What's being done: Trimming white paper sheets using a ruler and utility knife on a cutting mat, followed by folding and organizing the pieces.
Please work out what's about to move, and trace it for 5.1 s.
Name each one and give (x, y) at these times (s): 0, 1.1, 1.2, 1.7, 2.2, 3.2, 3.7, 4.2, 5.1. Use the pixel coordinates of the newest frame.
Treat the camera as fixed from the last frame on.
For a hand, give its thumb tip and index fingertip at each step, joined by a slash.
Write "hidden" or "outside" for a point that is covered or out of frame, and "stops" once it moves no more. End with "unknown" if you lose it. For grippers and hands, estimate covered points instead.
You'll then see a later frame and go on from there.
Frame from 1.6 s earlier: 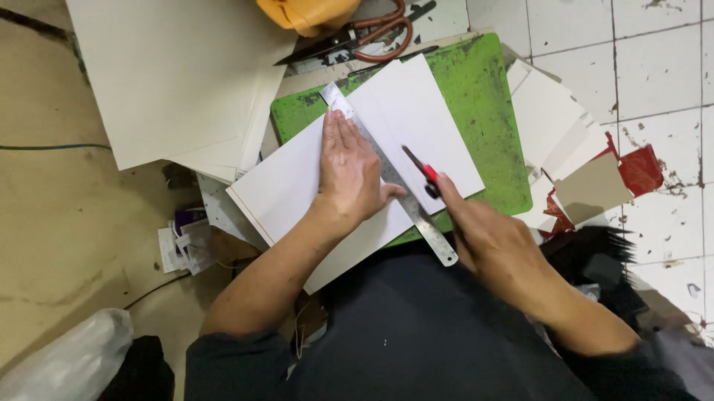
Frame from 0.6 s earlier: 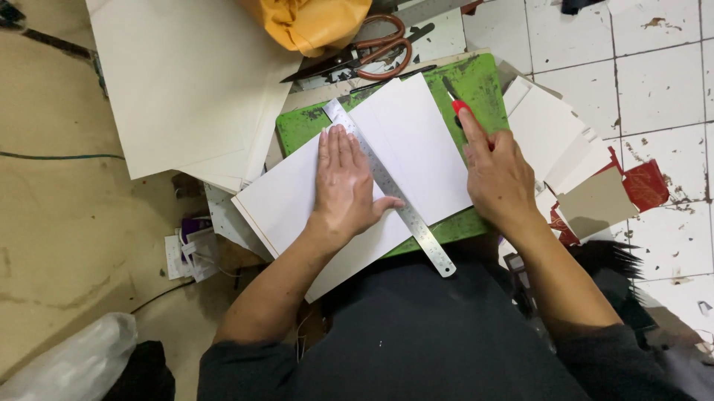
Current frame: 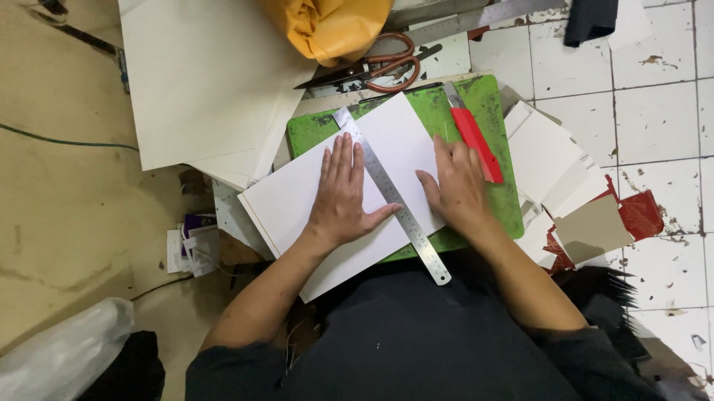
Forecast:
steel ruler: (392, 195) (392, 195) (392, 195) (392, 195) (396, 191) (401, 144) stops
white paper offcut strips: (411, 156) outside outside hidden hidden hidden hidden hidden hidden
square white template sheet: (315, 212) (315, 212) (315, 212) (315, 212) (315, 212) (321, 210) (323, 209) (334, 214) (345, 203)
stack of square white sheets: (315, 212) (315, 212) (315, 212) (315, 212) (315, 212) (321, 210) (322, 209) (333, 214) (345, 203)
thin rubber band: (262, 228) (262, 228) (262, 228) (262, 228) (262, 228) (267, 244) (262, 240) (257, 241) (263, 224)
left hand: (403, 207)/(360, 147) (403, 200)/(369, 142) (401, 200)/(369, 144) (399, 198)/(364, 146) (300, 198)/(265, 177) (260, 214)/(238, 199) (260, 215)/(232, 196) (266, 226)/(227, 201) (265, 200)/(254, 194)
right hand: (421, 175)/(438, 139) outside outside (561, 230)/(563, 223) (442, 252)/(435, 220) (384, 185)/(384, 141) (396, 189)/(401, 147) (416, 193)/(420, 151) (427, 182)/(426, 146)

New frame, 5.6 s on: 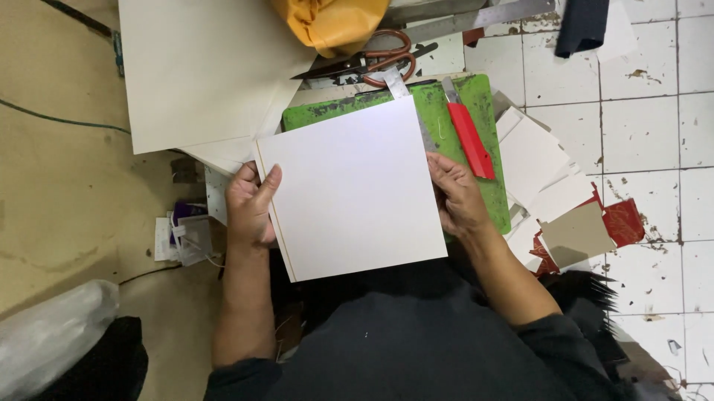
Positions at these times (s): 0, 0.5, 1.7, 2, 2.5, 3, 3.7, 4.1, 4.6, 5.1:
square white template sheet: (351, 189) (350, 189) (416, 210) (422, 215) (479, 170) (415, 194) (376, 192) (379, 202) (379, 195) (362, 171)
stack of square white sheets: (351, 189) (350, 189) (415, 210) (421, 215) (479, 170) (414, 194) (378, 191) (383, 201) (382, 195) (437, 214)
thin rubber band: (276, 212) (277, 212) (329, 232) (337, 238) (333, 169) hidden hidden hidden hidden hidden
left hand: (279, 160)/(273, 160) (279, 162)/(272, 164) (319, 171)/(329, 164) (329, 183)/(335, 178) (335, 174)/(338, 163) (344, 172)/(326, 148) (297, 171)/(290, 157) (316, 184)/(294, 148) (302, 178)/(291, 164) (280, 176)/(273, 174)
right hand: (429, 161)/(413, 152) (419, 168)/(411, 154) (486, 189)/(485, 177) (486, 195)/(485, 177) (539, 187)/(546, 170) (479, 189)/(482, 172) (449, 184)/(442, 171) (445, 181)/(440, 170) (452, 173)/(447, 168) (474, 272)/(452, 207)

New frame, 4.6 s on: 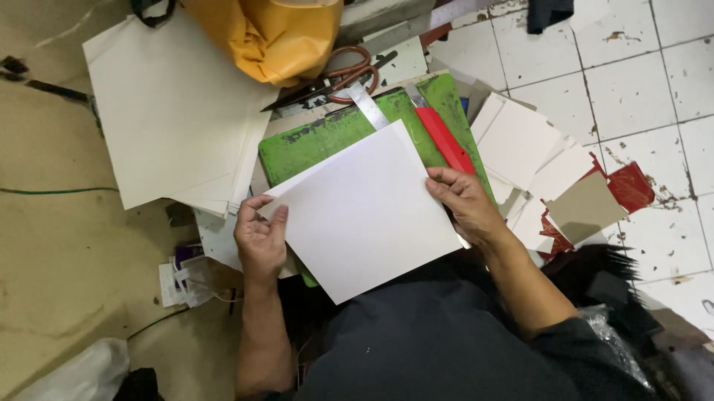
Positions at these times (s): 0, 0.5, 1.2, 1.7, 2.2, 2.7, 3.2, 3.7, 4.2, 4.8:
square white template sheet: (360, 212) (341, 189) (344, 207) (341, 210) (388, 196) stops
stack of square white sheets: (360, 212) (418, 222) (609, 117) hidden hidden hidden hidden hidden hidden hidden
stack of large cream sheets: (173, 117) (173, 117) (173, 117) (173, 117) (173, 117) (166, 123) (197, 118) (186, 114) (199, 142) (246, 208)
left hand: (282, 208)/(269, 196) (262, 209)/(254, 208) (280, 216)/(274, 206) (280, 221)/(272, 209) (298, 226)/(295, 224) (108, 148)/(66, 150) (165, 141)/(105, 126) (161, 133)/(125, 138) (158, 162)/(137, 167) (236, 260)/(227, 247)
right hand: (424, 179)/(420, 174) (463, 274)/(431, 212) (675, 139)/(688, 118) (622, 140)/(632, 142) (437, 200)/(465, 143) (389, 163)/(393, 118) (316, 192)/(310, 165) (229, 189)/(224, 169) (247, 185)/(250, 165) (273, 263)/(234, 229)

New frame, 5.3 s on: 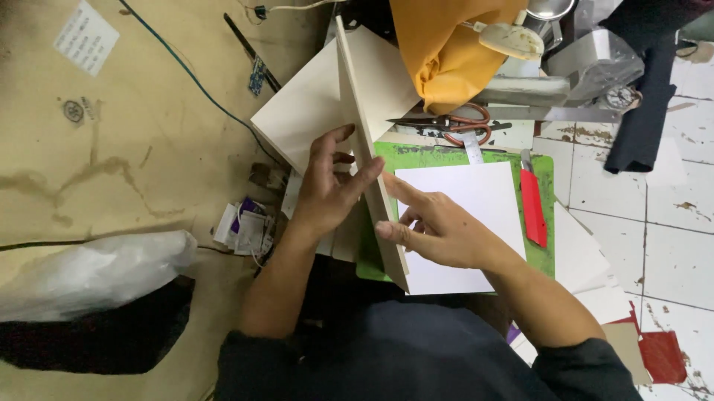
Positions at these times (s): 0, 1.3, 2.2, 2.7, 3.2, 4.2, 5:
right hand: (387, 229)/(377, 172) (404, 200)/(395, 156) (390, 217)/(383, 194) (397, 214)/(388, 194) (398, 216)/(382, 196) (395, 222)/(387, 197) (399, 220)/(392, 195)

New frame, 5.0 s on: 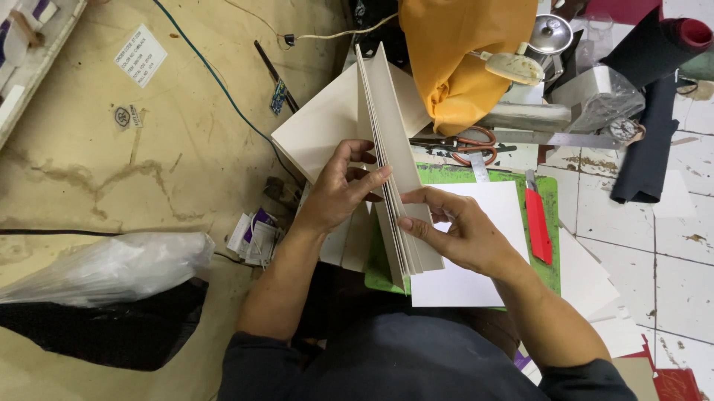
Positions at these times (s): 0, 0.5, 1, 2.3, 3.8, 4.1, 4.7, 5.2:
square white template sheet: (465, 244) (465, 244) (465, 244) (465, 244) (465, 244) (452, 240) (431, 177) (397, 231)
stack of large cream sheets: (390, 173) (394, 171) (391, 172) (395, 171) (540, 251) (574, 256) (591, 248) (425, 213)
thin bunch of large cream sheets: hidden hidden hidden (374, 173) (339, 141) (357, 119) stops
left hand: (390, 168)/(372, 147) (390, 170)/(370, 148) (386, 170)/(369, 148) (386, 171)/(371, 147) (363, 172)/(378, 141) (410, 199)/(398, 179) (346, 172)/(345, 182) (328, 196)/(334, 205)
right hand: (411, 223)/(404, 201) (413, 218)/(395, 204) (403, 226)/(394, 210) (405, 228)/(398, 211) (600, 318)/(589, 292) (635, 329)/(633, 303) (647, 322)/(648, 301) (480, 261)/(472, 236)

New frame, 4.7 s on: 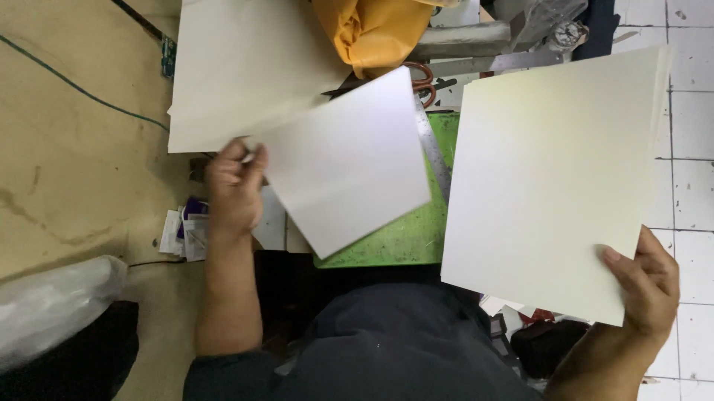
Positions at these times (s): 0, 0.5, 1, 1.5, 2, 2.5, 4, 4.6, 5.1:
square white template sheet: (346, 159) (327, 222) (257, 223) (312, 185) (320, 183) (324, 181) (368, 178) stops
stack of large cream sheets: (549, 184) (372, 176) (275, 121) (302, 130) (306, 145) (301, 153) (338, 138) (339, 140) (347, 149)
left hand: (266, 148)/(266, 160) (255, 177)/(266, 185) (207, 155)/(171, 136) (254, 201)/(230, 180) (261, 212)/(241, 193) (257, 207)/(236, 187) (300, 201)/(278, 174) (304, 207)/(298, 207) (312, 207)/(296, 222)
right hand: (606, 253)/(606, 230) (438, 217)/(427, 190) (372, 181)/(368, 159) (377, 174)/(387, 127) (395, 175)/(396, 139) (393, 175)/(387, 143) (436, 161)/(432, 133) (438, 165)/(434, 140) (442, 166)/(434, 147)

